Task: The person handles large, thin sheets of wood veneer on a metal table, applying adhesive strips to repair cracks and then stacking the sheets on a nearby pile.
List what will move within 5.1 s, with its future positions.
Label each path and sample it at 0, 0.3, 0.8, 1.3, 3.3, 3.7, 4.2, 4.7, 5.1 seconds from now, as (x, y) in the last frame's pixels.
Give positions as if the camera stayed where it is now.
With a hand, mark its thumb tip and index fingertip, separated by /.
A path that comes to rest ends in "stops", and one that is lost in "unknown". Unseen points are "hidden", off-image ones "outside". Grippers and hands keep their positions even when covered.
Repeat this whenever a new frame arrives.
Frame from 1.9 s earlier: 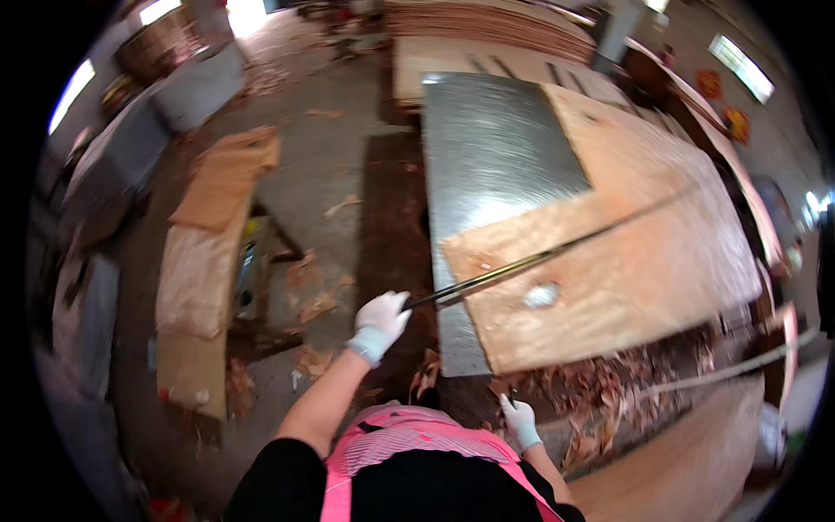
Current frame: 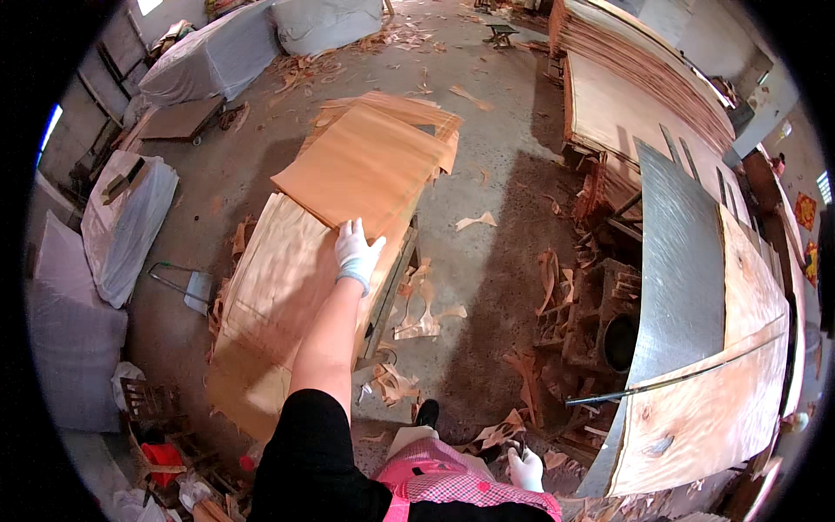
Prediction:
small orange veneer sheet: (361, 167) (360, 170) (360, 180) (377, 300) (654, 426) stops
flat dark knife: (521, 446) (518, 447) (511, 412) (439, 350) (604, 518) hidden hidden hidden hidden
white perforated tape strip: outside outside outside outside outside outside hidden hidden (782, 420)
left hand: (381, 240)/(357, 219) (370, 236)/(358, 216) (360, 252)/(357, 246) (341, 372)/(323, 354) (500, 462)/(492, 458) (510, 467)/(502, 461) (505, 473)/(498, 467) (501, 475)/(495, 469) (518, 481)/(512, 475)
right hand: (510, 450)/(507, 444) (510, 448)/(507, 442) (496, 409)/(490, 405) (419, 334)/(418, 345) (600, 518)/(596, 512) (596, 510)/(592, 505) (586, 514)/(582, 510) (568, 521)/(563, 514) (581, 517)/(577, 512)

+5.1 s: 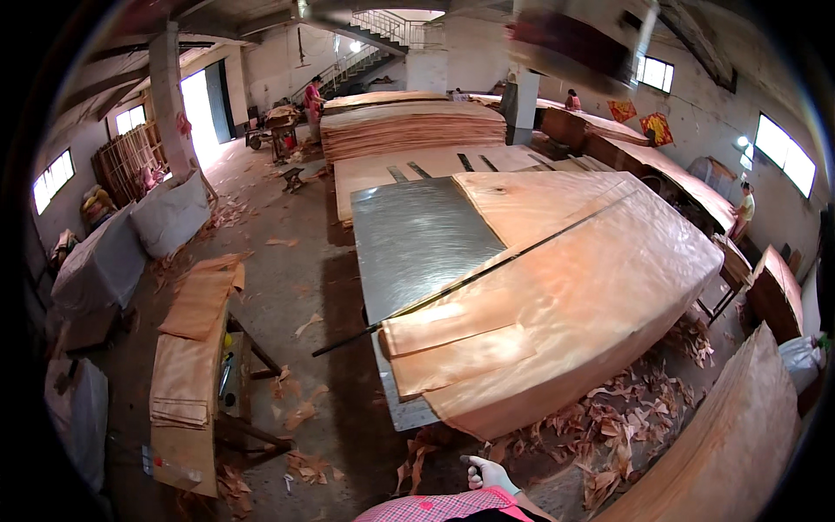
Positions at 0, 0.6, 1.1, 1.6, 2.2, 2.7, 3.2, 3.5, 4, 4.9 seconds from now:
flat dark knife: hidden hidden hidden (561, 414) (548, 370) (563, 375) hidden hidden hidden hidden
tape dispenser jug with red band: (577, 39) (365, 33) (357, 22) hidden hidden (474, 35) outside hidden hidden hidden
white perforated tape strip: (545, 200) (370, 194) (382, 200) (383, 278) (383, 278) (440, 180) (536, 151) (601, 96) (627, 80) (407, 127)
left hand: (371, 455)/(372, 457) (442, 444)/(440, 445) (447, 451)/(444, 453) outside (410, 359)/(402, 351) (403, 98)/(426, 85) outside unknown
right hand: (473, 461)/(464, 458) (550, 429)/(544, 430) (545, 420)/(541, 422) (548, 419)/(547, 424) (541, 365)/(532, 373) (557, 377)/(558, 387) (584, 395)/(577, 392) (599, 374)/(592, 371) (599, 351)/(592, 349) (589, 334)/(583, 336)

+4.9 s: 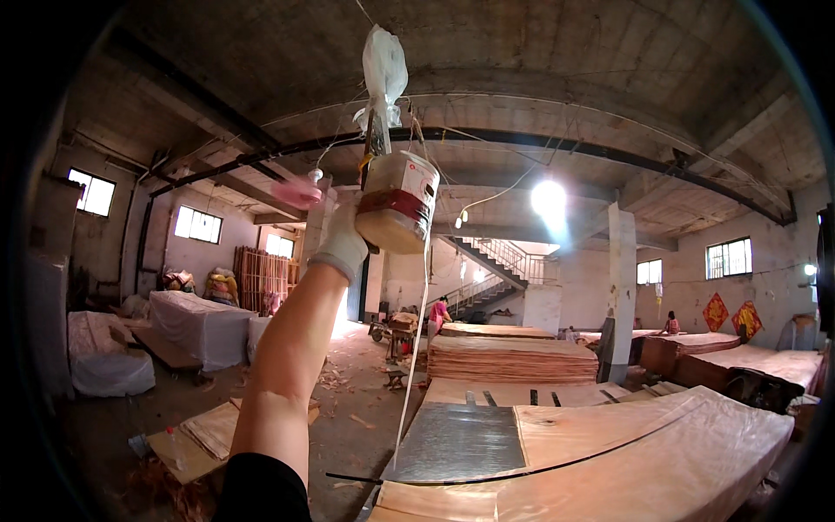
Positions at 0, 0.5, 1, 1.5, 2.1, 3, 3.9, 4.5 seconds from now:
small orange veneer sheet: (437, 504) (437, 504) (437, 504) (437, 504) (434, 504) (419, 466) (407, 501) (407, 508)
flat dark knife: hidden hidden hidden hidden outside (501, 487) outside hidden
tape dispenser jug with red band: (397, 202) (372, 187) (351, 235) (347, 275) hidden hidden hidden hidden
white perforated tape strip: (416, 346) (382, 331) (353, 352) (368, 374) (321, 428) stops
left hand: (352, 188)/(369, 186) (341, 173)/(347, 171) (325, 215)/(326, 211) (289, 276)/(295, 271) outside (383, 478)/(392, 467) outside/(395, 518) outside/(390, 521)
right hand: outside (517, 520)/outside outside outside outside (487, 480)/(491, 486) outside outside

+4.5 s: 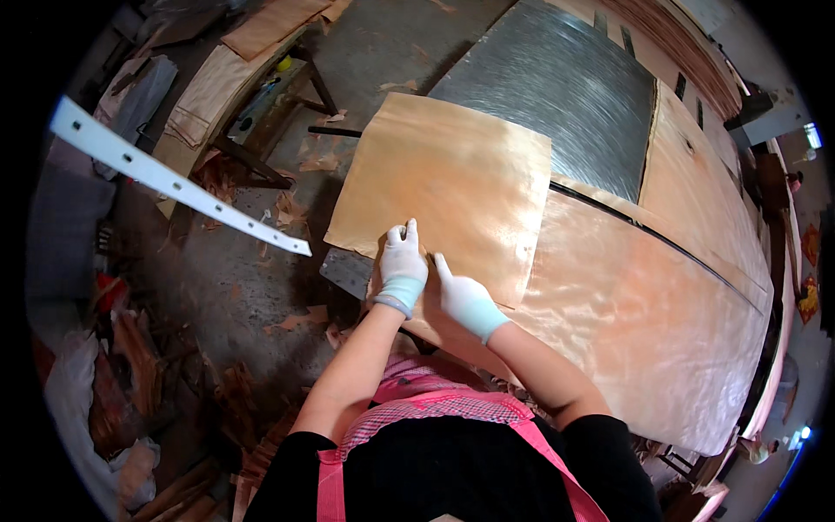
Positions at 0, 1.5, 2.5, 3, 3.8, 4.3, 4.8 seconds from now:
small orange veneer sheet: (446, 193) (446, 193) (450, 188) (464, 141) (474, 136) (469, 141) (469, 141)
white perforated tape strip: (176, 187) (176, 187) (176, 187) (176, 187) (176, 187) (176, 187) outside
left hand: (422, 249)/(410, 221) (437, 262)/(459, 234) (387, 256)/(388, 218) (415, 85)/(419, 82) (456, 220)/(457, 199) (294, 166)/(290, 142) (268, 106)/(299, 68)
right hand: (449, 293)/(445, 256) (524, 319)/(526, 276) (501, 276)/(484, 251) (499, 274)/(481, 256) (490, 276)/(478, 256) (484, 266)/(482, 262) (489, 262)/(480, 258)

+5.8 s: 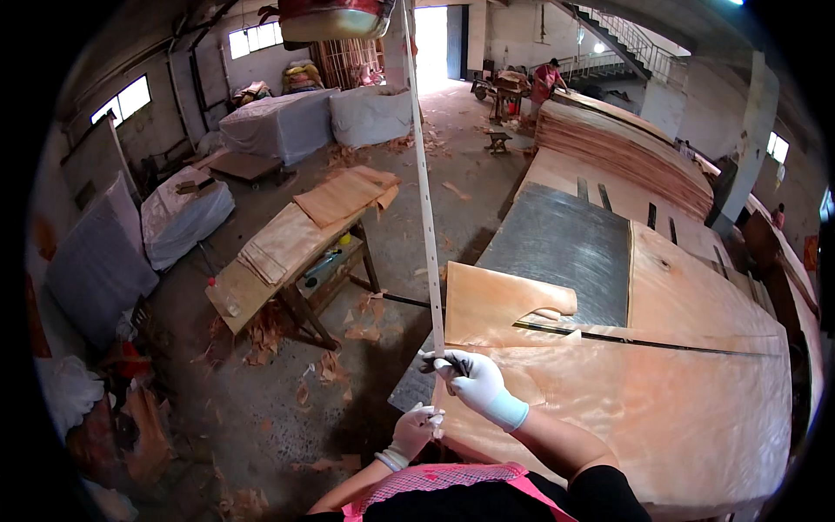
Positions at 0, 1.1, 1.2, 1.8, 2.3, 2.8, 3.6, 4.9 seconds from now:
flat dark knife: (446, 364) (468, 417) (468, 419) (507, 399) (507, 393) (503, 393) (504, 393) (561, 436)
white perforated tape strip: (428, 235) (432, 375) (440, 389) (459, 428) (463, 394) (459, 401) (420, 390) (523, 423)
left hand: (440, 419)/(442, 418) (431, 389)/(438, 372) (439, 401)/(451, 394) (450, 427)/(452, 435) (462, 392)/(465, 396) (465, 391)/(465, 397) (422, 390)/(422, 393) (522, 427)/(513, 431)
right hand: (435, 367)/(426, 357) (444, 450)/(455, 371) (447, 453)/(459, 372) (501, 407)/(497, 391) (494, 397)/(485, 387) (493, 400)/(474, 378) (491, 402)/(470, 388) (548, 436)/(531, 416)

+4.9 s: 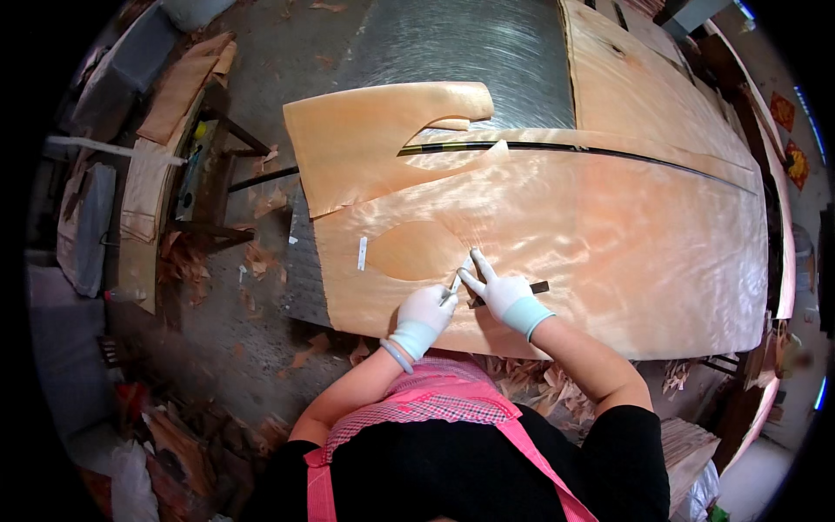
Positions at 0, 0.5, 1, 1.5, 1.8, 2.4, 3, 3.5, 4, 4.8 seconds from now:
long thin black rod: (522, 145) (522, 145) (522, 145) (522, 145) (522, 145) (522, 145) (522, 145) (522, 145) (517, 150) (497, 219)
flat dark knife: (509, 294) (471, 245) (468, 256) (446, 294) (449, 303) (419, 289) (406, 292) (388, 297) (481, 149) (444, 244)
white perforated tape strip: (457, 278) (423, 230) (418, 234) (395, 287) (392, 287) (359, 282) (341, 285) stops
left hand: (451, 294)/(444, 299) (425, 227)/(425, 238) (404, 240)/(392, 244) (402, 280)/(404, 289) (398, 293)/(396, 301) (376, 278)/(379, 288) (348, 281)/(352, 291) (327, 256)/(315, 245) (330, 203)/(331, 191) (332, 212)/(336, 200)
right hand: (492, 295)/(463, 271) (465, 250)/(442, 218) (456, 257)/(426, 229) (439, 294)/(411, 266) (434, 303)/(406, 278) (414, 294)/(386, 267) (394, 298)/(366, 271) (380, 299)/(353, 281) (489, 158)/(482, 136) (444, 241)/(428, 223)

